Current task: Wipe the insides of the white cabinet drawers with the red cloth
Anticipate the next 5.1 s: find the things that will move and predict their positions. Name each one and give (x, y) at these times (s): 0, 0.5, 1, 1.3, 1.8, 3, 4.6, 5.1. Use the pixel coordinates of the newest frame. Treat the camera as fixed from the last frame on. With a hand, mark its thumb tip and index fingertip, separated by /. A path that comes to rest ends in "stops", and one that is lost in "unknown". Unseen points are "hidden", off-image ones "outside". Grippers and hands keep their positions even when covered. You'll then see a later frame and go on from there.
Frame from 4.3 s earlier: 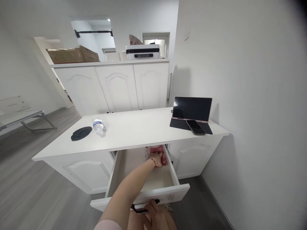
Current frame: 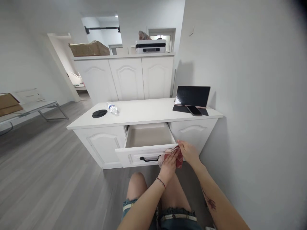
red patterned cloth: (172, 157) (158, 166) (129, 168) (123, 158) (141, 153) (119, 154) hidden hidden
white drawer with black handle: (149, 147) (148, 146) (149, 146) (149, 146) (149, 145) (149, 146) (148, 132) (147, 131)
left hand: (174, 162)/(179, 153) (157, 171)/(162, 162) (123, 171)/(134, 164) (128, 165)/(130, 158) (144, 162)/(148, 152) (125, 161)/(126, 159) unknown
right hand: (178, 141)/(176, 146) (177, 144)/(176, 144) (177, 144)/(176, 144) (177, 144)/(176, 144) (177, 144)/(176, 144) (157, 164)/(154, 158) (149, 137)/(146, 136) (148, 135)/(147, 134)

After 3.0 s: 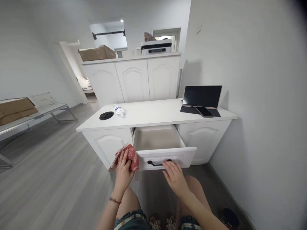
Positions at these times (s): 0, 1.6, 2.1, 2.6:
red patterned cloth: (127, 158) hidden hidden (160, 206)
white drawer with black handle: (158, 149) (155, 135) stops
right hand: (167, 170)/(163, 163) (156, 139)/(154, 139) (156, 137)/(154, 136) (179, 204)/(166, 204)

